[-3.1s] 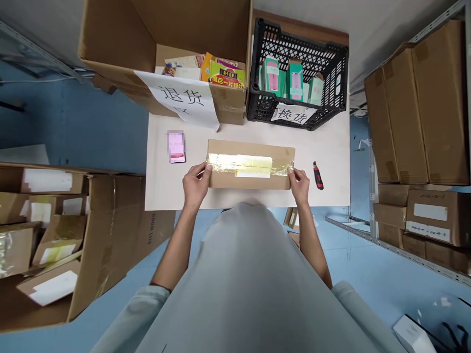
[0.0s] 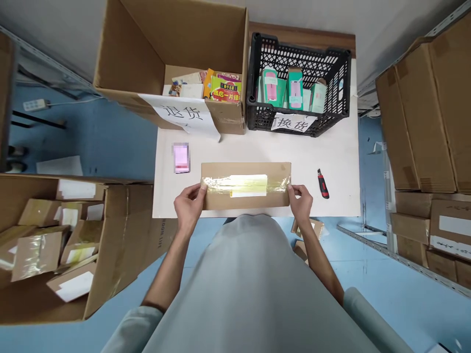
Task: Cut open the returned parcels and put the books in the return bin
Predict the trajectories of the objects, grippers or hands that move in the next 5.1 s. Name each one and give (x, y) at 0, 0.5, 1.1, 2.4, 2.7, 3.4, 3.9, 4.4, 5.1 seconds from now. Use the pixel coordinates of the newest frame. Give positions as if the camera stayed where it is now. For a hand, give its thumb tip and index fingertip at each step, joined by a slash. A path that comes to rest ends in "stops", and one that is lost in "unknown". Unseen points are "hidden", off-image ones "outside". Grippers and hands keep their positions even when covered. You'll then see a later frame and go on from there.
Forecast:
taped cardboard parcel with white labels: (246, 185) (247, 190) (248, 191) (219, 183) (216, 183) (221, 183) (231, 182) (238, 180) (234, 179)
red and black utility knife: (323, 183) (323, 183) (309, 184) (218, 187) (210, 188) (208, 186) (242, 184) (289, 183) (295, 181)
left hand: (206, 186)/(202, 186) (209, 190)/(205, 191) (208, 192)/(205, 193) (195, 190)/(202, 178) (195, 190)/(202, 178) (196, 191)/(203, 178) (195, 188)/(200, 177) (199, 185)/(199, 174) (205, 181)/(201, 171)
right hand: (290, 185)/(290, 189) (307, 178)/(304, 182) (308, 182)/(306, 184) (210, 189)/(221, 183) (204, 192)/(215, 183) (214, 186)/(215, 183) (251, 184)/(248, 182) (297, 183)/(293, 182) (298, 182)/(292, 179)

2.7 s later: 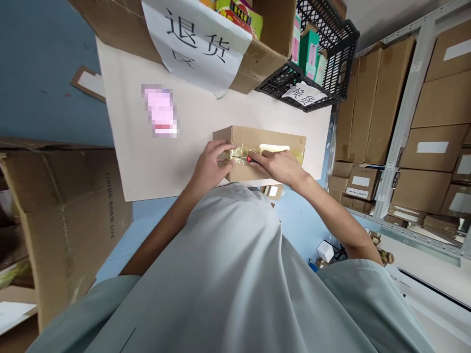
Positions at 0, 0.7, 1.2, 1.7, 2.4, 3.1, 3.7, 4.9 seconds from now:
taped cardboard parcel with white labels: (259, 154) (262, 154) (267, 153) (261, 151) (254, 150) (255, 151) (255, 151) (248, 151)
red and black utility knife: (250, 159) (250, 157) (281, 155) (308, 155) (315, 153) (308, 154) (310, 154) (304, 162)
left hand: (232, 162)/(236, 147) (231, 162)/(235, 147) (232, 159)/(232, 145) (234, 155)/(229, 142) (238, 150)/(230, 138) (247, 151)/(234, 138) (247, 152)/(233, 139) (232, 147)/(213, 133)
right hand: (250, 163)/(250, 154) (264, 157)/(253, 153) (292, 156)/(281, 154) (313, 156)/(304, 155) (316, 155)/(303, 152) (313, 160)/(298, 149) (311, 160)/(299, 150) (302, 158)/(295, 159)

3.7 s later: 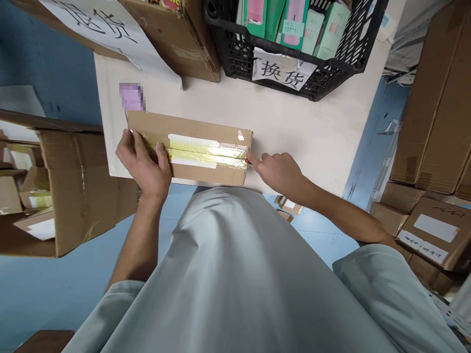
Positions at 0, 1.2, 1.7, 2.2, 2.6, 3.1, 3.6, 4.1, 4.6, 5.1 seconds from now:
taped cardboard parcel with white labels: (190, 148) (174, 147) (149, 136) (151, 141) (167, 151) (151, 156) (152, 154) (152, 153) (155, 159) (165, 160)
red and black utility knife: (248, 161) (264, 171) (232, 173) (238, 174) (233, 167) (136, 186) (123, 173) (119, 168) (126, 178) (130, 190)
left hand: (161, 148)/(137, 130) (127, 139)/(114, 122) (93, 137)/(90, 108) (89, 159)/(94, 117) (86, 140)/(122, 129) (124, 138)/(133, 125) (125, 137)/(135, 123) (124, 136)/(134, 122) (123, 140)/(134, 129) (114, 139)/(130, 131)
right hand: (261, 171)/(250, 154) (262, 167)/(262, 167) (229, 163)/(234, 165) (227, 162)/(240, 162) (220, 165)/(237, 163) (116, 192)/(149, 171) (111, 180)/(136, 159) (110, 183)/(132, 159) (123, 200)/(135, 165) (132, 231)/(145, 196)

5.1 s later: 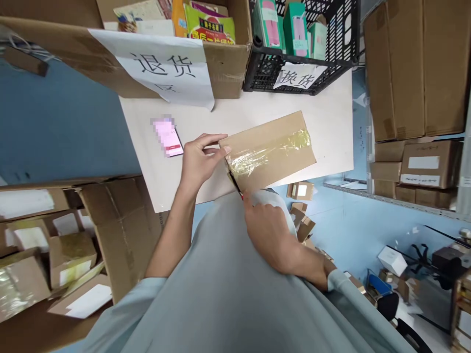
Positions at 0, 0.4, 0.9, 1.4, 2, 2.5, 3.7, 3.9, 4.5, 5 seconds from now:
taped cardboard parcel with white labels: (268, 153) (264, 149) (284, 137) (274, 145) (268, 152) (267, 156) (277, 145) (263, 152) (229, 160) (236, 156)
red and black utility knife: (238, 190) (303, 166) (324, 147) (314, 144) (315, 152) (312, 161) (328, 153) (322, 153) (278, 155) (292, 155)
left hand: (234, 146)/(229, 141) (236, 143)/(219, 133) (307, 139)/(304, 126) (304, 146)/(302, 136) (306, 148)/(310, 137) (303, 158)/(309, 148) (275, 157)/(266, 133) (259, 161)/(245, 142) (196, 177)/(187, 158) (234, 170)/(216, 141)
right hand: (260, 218)/(247, 193) (306, 173)/(300, 159) (328, 151)/(317, 147) (320, 148)/(308, 147) (318, 157)/(311, 148) (316, 167)/(309, 157) (328, 157)/(324, 150) (322, 147)/(315, 147) (275, 147)/(279, 156) (291, 149)/(290, 158)

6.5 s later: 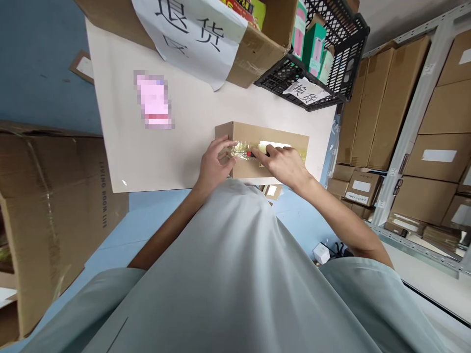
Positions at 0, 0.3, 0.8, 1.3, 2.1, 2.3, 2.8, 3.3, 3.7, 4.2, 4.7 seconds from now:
taped cardboard parcel with white labels: (262, 150) (263, 151) (276, 154) (269, 150) (271, 151) (266, 154) (253, 153) (262, 146) (280, 155) stops
red and black utility knife: (251, 154) (249, 156) (267, 157) (312, 157) (294, 158) (290, 160) (291, 163) (301, 161) (317, 162) (289, 174) (258, 173)
left hand: (237, 157)/(237, 145) (239, 156)/(236, 144) (247, 156)/(241, 147) (248, 149)/(231, 140) (271, 156)/(256, 134) (260, 156)/(248, 134) (238, 151)/(223, 127) (254, 164)/(253, 131) (254, 171)/(249, 150) (265, 140)/(261, 130) (258, 140)/(258, 131)
right hand: (270, 158)/(253, 148) (271, 159)/(254, 152) (283, 159)/(270, 154) (322, 158)/(314, 158) (296, 153)/(290, 156) (293, 153)/(285, 156) (295, 156)/(284, 160) (307, 155)/(294, 157) (318, 157)/(311, 164) (286, 178)/(284, 169) (259, 179)/(259, 158)

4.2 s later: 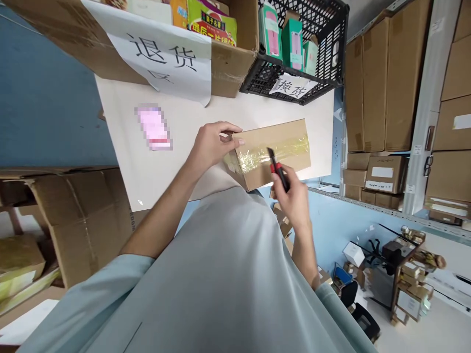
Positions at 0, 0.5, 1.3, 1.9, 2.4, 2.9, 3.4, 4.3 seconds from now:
taped cardboard parcel with white labels: (268, 154) (265, 153) (268, 158) (273, 155) (288, 146) (282, 151) (279, 152) (273, 153)
red and black utility knife: (278, 171) (246, 174) (243, 177) (294, 166) (326, 159) (315, 153) (307, 153) (307, 153)
left hand: (247, 141)/(243, 132) (242, 142)/(241, 133) (241, 146)/(243, 141) (240, 138)/(239, 135) (289, 146)/(287, 134) (302, 150)/(302, 140) (300, 152)/(302, 141) (301, 156)/(305, 145)
right hand: (273, 175)/(273, 166) (246, 181)/(246, 160) (254, 202)/(250, 176) unknown

